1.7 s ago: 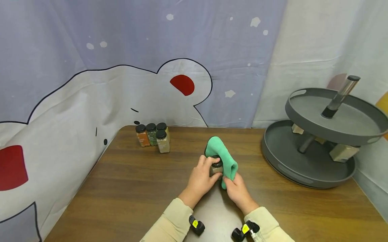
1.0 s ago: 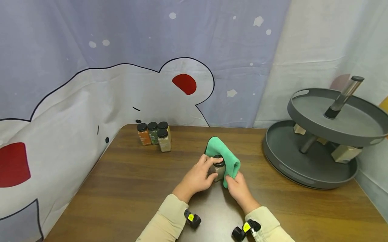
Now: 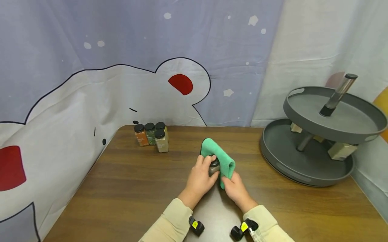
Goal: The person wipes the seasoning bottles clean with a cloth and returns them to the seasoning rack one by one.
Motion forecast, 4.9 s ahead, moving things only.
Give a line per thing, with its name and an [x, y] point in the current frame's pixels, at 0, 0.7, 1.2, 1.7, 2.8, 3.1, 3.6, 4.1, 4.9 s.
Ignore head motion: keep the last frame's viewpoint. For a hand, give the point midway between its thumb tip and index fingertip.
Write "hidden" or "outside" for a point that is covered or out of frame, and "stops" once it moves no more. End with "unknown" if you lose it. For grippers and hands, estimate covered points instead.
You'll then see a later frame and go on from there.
green cleaning cloth: [222, 158] [223, 157] [226, 157] [229, 166] [229, 158] [215, 152] [203, 156] [225, 152] [210, 179]
black-capped jar of gray-brown seasoning: [214, 167] [215, 166] [212, 166] [216, 163] [208, 157] [207, 166] [200, 169] [219, 164] [212, 159]
left hand: [216, 164] [216, 163] [215, 161] [219, 163] [209, 156] [212, 166] [208, 167] [218, 165] [216, 160]
right hand: [220, 174] [222, 170] [223, 169] [224, 170] [226, 169] [221, 161] [215, 161] [231, 158] [223, 158]

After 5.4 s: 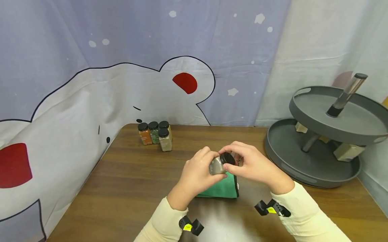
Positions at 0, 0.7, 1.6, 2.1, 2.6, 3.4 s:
black-capped jar of gray-brown seasoning: [221, 163] [261, 159] [350, 166] [347, 166] [346, 168] [352, 158]
left hand: [222, 166] [225, 160] [212, 155] stops
right hand: [221, 159] [268, 150] [355, 155] [349, 157] [348, 158] [360, 153]

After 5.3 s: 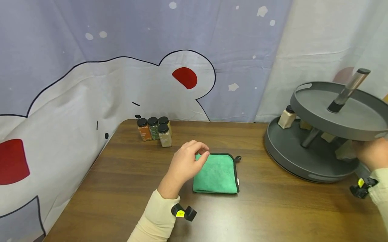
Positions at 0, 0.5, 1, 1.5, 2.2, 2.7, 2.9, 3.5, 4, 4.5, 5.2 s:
green cleaning cloth: [216, 174] [216, 174] [214, 170] [217, 166] [225, 158] stops
black-capped jar of beige seasoning: [165, 136] [164, 134] [167, 144] [195, 181] [216, 170] [216, 169] [216, 169] [216, 170] [218, 171] [217, 169] [215, 166]
left hand: [206, 150] [165, 134] [170, 149] [195, 183] [215, 174] [215, 174] [215, 174] [212, 168] stops
right hand: [355, 138] [314, 174] [207, 182] [214, 172] [224, 169] stops

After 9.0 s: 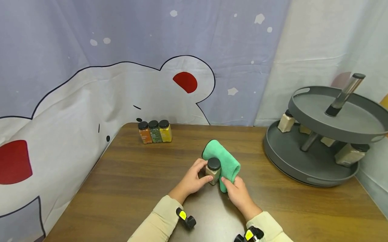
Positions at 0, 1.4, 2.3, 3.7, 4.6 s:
black-capped jar of beige seasoning: [213, 170] [212, 167] [213, 172] [208, 162] [211, 169]
right hand: [221, 177] [222, 175] [221, 176] [230, 167] unknown

